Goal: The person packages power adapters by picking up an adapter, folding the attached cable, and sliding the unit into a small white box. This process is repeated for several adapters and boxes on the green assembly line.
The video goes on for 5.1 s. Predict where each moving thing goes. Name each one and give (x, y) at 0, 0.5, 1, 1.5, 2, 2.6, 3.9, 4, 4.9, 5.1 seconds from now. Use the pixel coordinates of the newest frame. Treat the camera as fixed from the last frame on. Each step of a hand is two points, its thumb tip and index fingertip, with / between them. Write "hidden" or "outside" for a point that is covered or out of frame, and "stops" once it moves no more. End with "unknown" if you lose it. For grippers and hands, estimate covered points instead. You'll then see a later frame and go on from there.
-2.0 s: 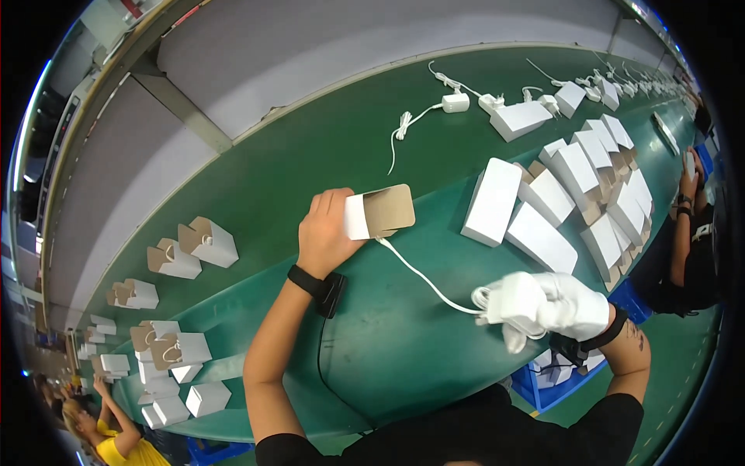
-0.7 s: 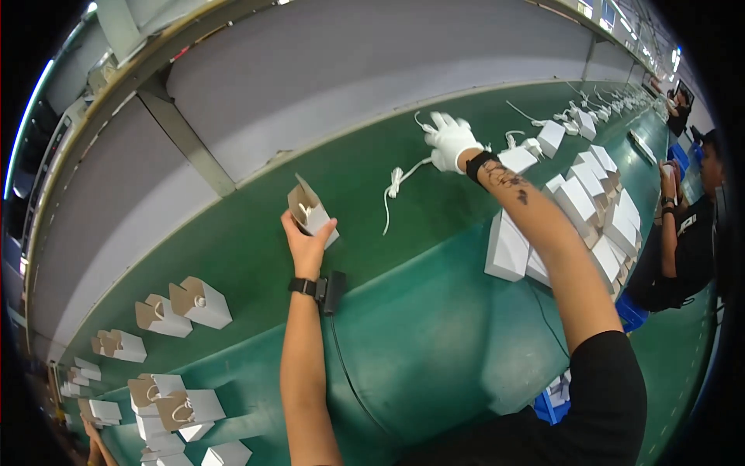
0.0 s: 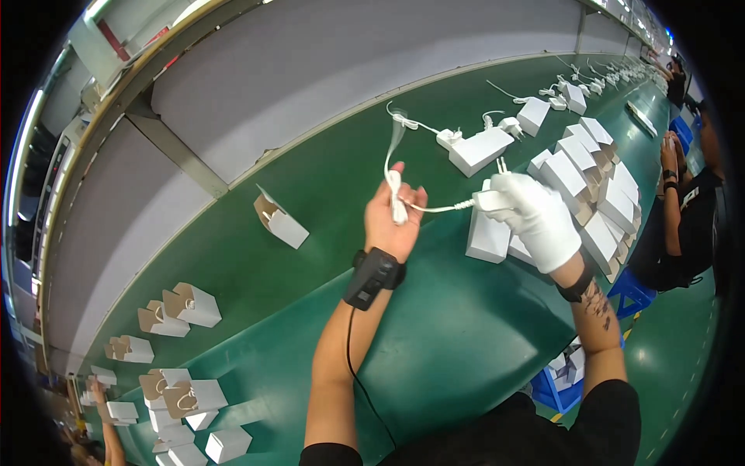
small white cardboard box: (488, 231) (488, 231) (488, 231) (486, 225) (413, 275) (435, 272) (324, 219) stops
small white cardboard box: (481, 150) (481, 150) (481, 150) (481, 150) (481, 150) (481, 150) (481, 150) (481, 150) (399, 201) (404, 221)
white power adapter with cable: (492, 202) (534, 239) (534, 233) (606, 219) (531, 262) (454, 261) (317, 214) stops
white power adapter with cable: (448, 137) (448, 137) (448, 137) (448, 137) (448, 137) (448, 137) (510, 215) (507, 223) (522, 220) (508, 226)
left hand: (376, 176)/(401, 172) (486, 217)/(502, 221) (492, 205)/(505, 189) (473, 254)/(465, 207) (404, 298)/(414, 247) (432, 301)/(439, 254) (420, 174)/(452, 175) (428, 177)/(462, 179) (412, 217)/(394, 183) (416, 243)/(400, 197)
right hand: (495, 208)/(497, 186) (515, 235)/(526, 215) (498, 260)/(502, 224) (596, 241)/(552, 224) (528, 264)/(482, 292) (463, 279)/(461, 270) (508, 195)/(503, 184) (499, 205)/(497, 192) (538, 215)/(489, 211) (524, 221)/(477, 225)

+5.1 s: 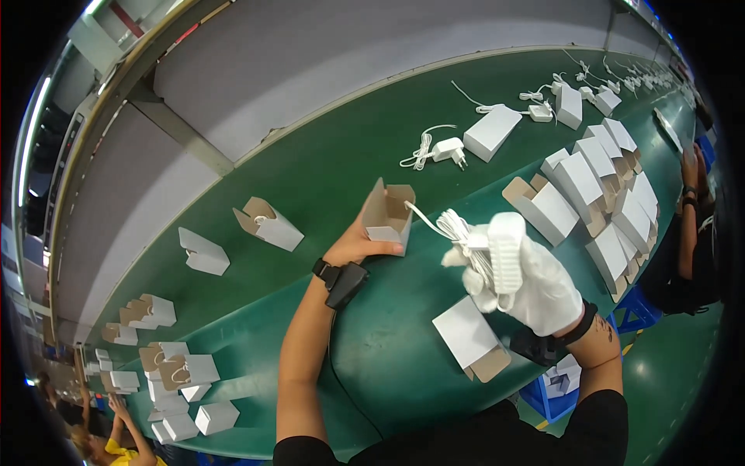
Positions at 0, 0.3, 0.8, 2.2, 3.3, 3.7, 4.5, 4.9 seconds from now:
small white cardboard box: (388, 218) (405, 223) (417, 227) (281, 231) stops
small white cardboard box: (492, 132) (492, 132) (492, 132) (492, 132) (437, 159) (443, 225) (454, 236) (343, 189)
white power adapter with cable: (504, 252) (439, 227) (410, 231) (277, 221) stops
white power adapter with cable: (448, 149) (448, 149) (448, 149) (436, 135) (567, 223) (516, 260) (467, 240) (343, 180)
white power adapter with cable: (540, 113) (540, 113) (540, 113) (540, 113) (540, 113) (540, 113) (540, 113) (480, 141)
left hand: (399, 245)/(387, 188) (415, 263)/(407, 195) (429, 268)/(415, 199) (421, 215)/(441, 231) (439, 181)/(427, 153) (445, 266)/(446, 209) (458, 270)/(458, 219) (356, 186)/(331, 166)
right hand: (528, 246)/(466, 240) (433, 228)/(424, 215) (414, 240)/(414, 229) (450, 138)/(439, 127) (566, 240)/(527, 216) (520, 270)/(491, 254) (464, 247)/(464, 234) (478, 137)/(481, 120)

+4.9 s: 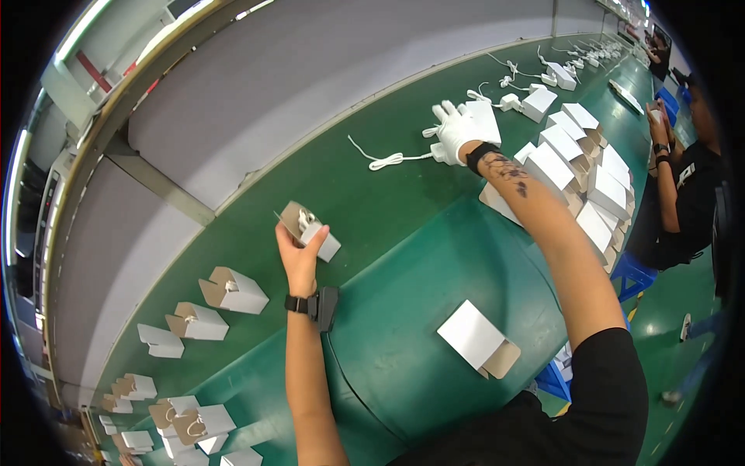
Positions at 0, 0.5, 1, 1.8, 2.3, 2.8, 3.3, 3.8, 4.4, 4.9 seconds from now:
small white cardboard box: (310, 232) (259, 280) stops
small white cardboard box: (475, 337) (475, 337) (475, 337) (475, 337) (447, 273) (445, 285) (430, 261) (330, 219) (320, 234) (320, 234)
white power adapter with cable: (307, 221) (258, 272) stops
white power adapter with cable: (442, 150) (442, 213) (520, 287) (554, 268) (521, 298) (460, 281) (439, 250) (325, 214) (315, 226) (315, 226)
white power adapter with cable: (510, 101) (510, 101) (510, 101) (510, 101) (510, 101) (510, 101) (510, 101) (463, 122) (443, 99) (464, 94)
white power adapter with cable: (482, 104) (482, 104) (482, 104) (482, 104) (482, 104) (482, 104) (482, 104) (452, 108) (410, 115) (390, 175)
left hand: (323, 226)/(293, 210) (384, 215)/(405, 217) (449, 221)/(477, 221) (444, 337)/(468, 311) (427, 282)/(428, 252) (443, 298)/(438, 269) (446, 277)/(432, 240) (350, 220)/(318, 203) (446, 224)/(458, 221) (411, 192)/(421, 185)
right hand: (440, 147)/(439, 129) (440, 215)/(450, 202) (487, 295)/(492, 276) (549, 265)/(520, 244) (523, 318)/(500, 284) (467, 299)/(458, 274) (445, 268)/(441, 264) (445, 122)/(441, 102) (442, 116)/(439, 93) (460, 108)/(456, 100)

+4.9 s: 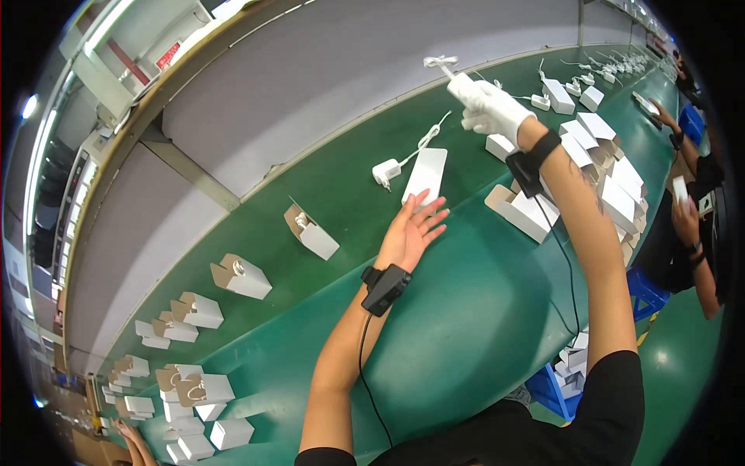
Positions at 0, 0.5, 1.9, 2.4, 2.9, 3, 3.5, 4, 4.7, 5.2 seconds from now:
small white cardboard box: (425, 177) (425, 177) (431, 241) (474, 249) (385, 200) (357, 204) (373, 202) stops
small white cardboard box: (526, 213) (526, 213) (526, 213) (526, 213) (526, 213) (526, 213) (526, 213) (526, 213) (552, 210) (490, 216)
white power adapter with cable: (466, 90) (498, 204) (532, 229) (499, 241) (381, 195) (353, 197) (370, 194) stops
white power adapter with cable: (387, 171) (387, 171) (387, 171) (387, 171) (387, 171) (387, 171) (421, 110) (553, 206) (601, 249) (585, 244)
left hand: (408, 193)/(425, 191) (406, 201)/(430, 194) (435, 269)/(427, 210) (479, 285)/(472, 231) (403, 218)/(376, 187) (378, 211)/(347, 184) (428, 196)/(451, 206) (532, 172)/(537, 163) (539, 241)/(559, 208) (487, 243)/(477, 203)
right hand: (464, 106)/(460, 100) (488, 224)/(481, 184) (560, 204)/(485, 238) (500, 258)/(489, 244) (421, 172)/(414, 163) (397, 177)/(389, 170) (407, 132)/(410, 128) (530, 220)/(543, 192) (624, 228)/(558, 243) (612, 218)/(555, 242)

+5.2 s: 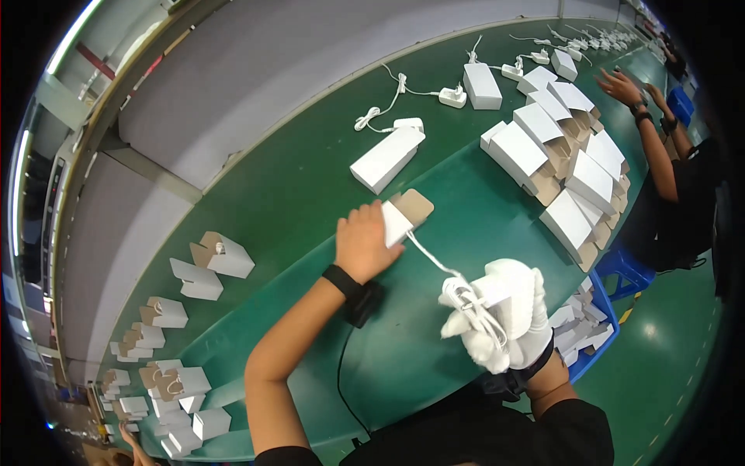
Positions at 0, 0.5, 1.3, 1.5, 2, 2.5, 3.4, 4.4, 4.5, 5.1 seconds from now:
small white cardboard box: (398, 219) (385, 266) (318, 192) (281, 208) (259, 225) stops
small white cardboard box: (387, 158) (387, 158) (387, 158) (387, 158) (387, 158) (387, 158) (387, 158) (386, 203) (394, 206) (424, 219)
white power adapter with cable: (494, 298) (440, 266) (309, 194) (273, 213) (246, 228) (246, 228) (246, 228) hidden hidden hidden
white power adapter with cable: (407, 123) (407, 123) (399, 133) (397, 135) (402, 133) (409, 71) (380, 228) (449, 203) (446, 203) (440, 220)
left hand: (398, 249)/(385, 201) (381, 287)/(383, 243) (337, 214)/(303, 185) (294, 206)/(260, 193) (311, 205)/(256, 193) (298, 400)/(305, 338) (330, 177)/(355, 156) (395, 232)/(384, 178) (403, 238)/(394, 181) (438, 253)/(425, 194)
right hand: (553, 258)/(447, 290) (457, 259)/(423, 257) (353, 170)/(335, 169) (414, 132)/(389, 128) (418, 142)/(402, 131) (417, 85)/(417, 71) (375, 252)/(365, 209) (455, 203)/(442, 184) (450, 204)/(437, 186) (452, 231)/(447, 220)

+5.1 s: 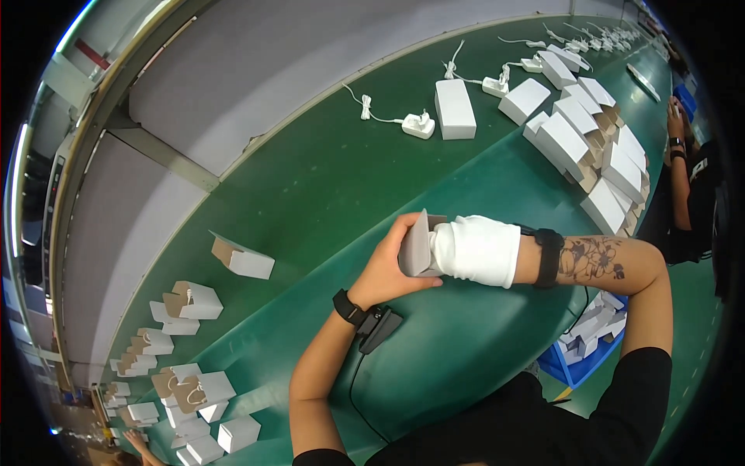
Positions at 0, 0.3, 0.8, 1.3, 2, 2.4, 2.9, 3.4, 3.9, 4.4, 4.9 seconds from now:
small white cardboard box: (421, 246) (309, 210) (300, 224) stops
small white cardboard box: (455, 108) (455, 108) (455, 108) (455, 108) (438, 118) (433, 168) (439, 205) (471, 213) (492, 218) (499, 209) (378, 163)
white power adapter with cable: (440, 247) (309, 201) (301, 217) stops
white power adapter with cable: (418, 126) (408, 130) (418, 98) (494, 201) (546, 174) (576, 203) (557, 219) (516, 218) (505, 215) (506, 209) (379, 161)
left hand: (437, 284)/(423, 216) (333, 215)/(292, 188) (407, 233)/(427, 228) (445, 188)/(452, 169) (449, 120)/(403, 88) (424, 192)/(425, 154) (435, 238)/(432, 198) (455, 237)/(464, 183) (483, 245)/(489, 192) (512, 237)/(496, 186) (374, 157)/(338, 149)
right hand: (454, 260)/(448, 246) (410, 135)/(413, 103) (402, 108)/(409, 91) (481, 208)/(489, 188) (554, 168)/(523, 157) (591, 198)/(542, 191) (575, 227)/(533, 216) (533, 221)/(511, 205) (523, 225)/(524, 212) (513, 225)/(507, 223) (457, 131)/(461, 113)

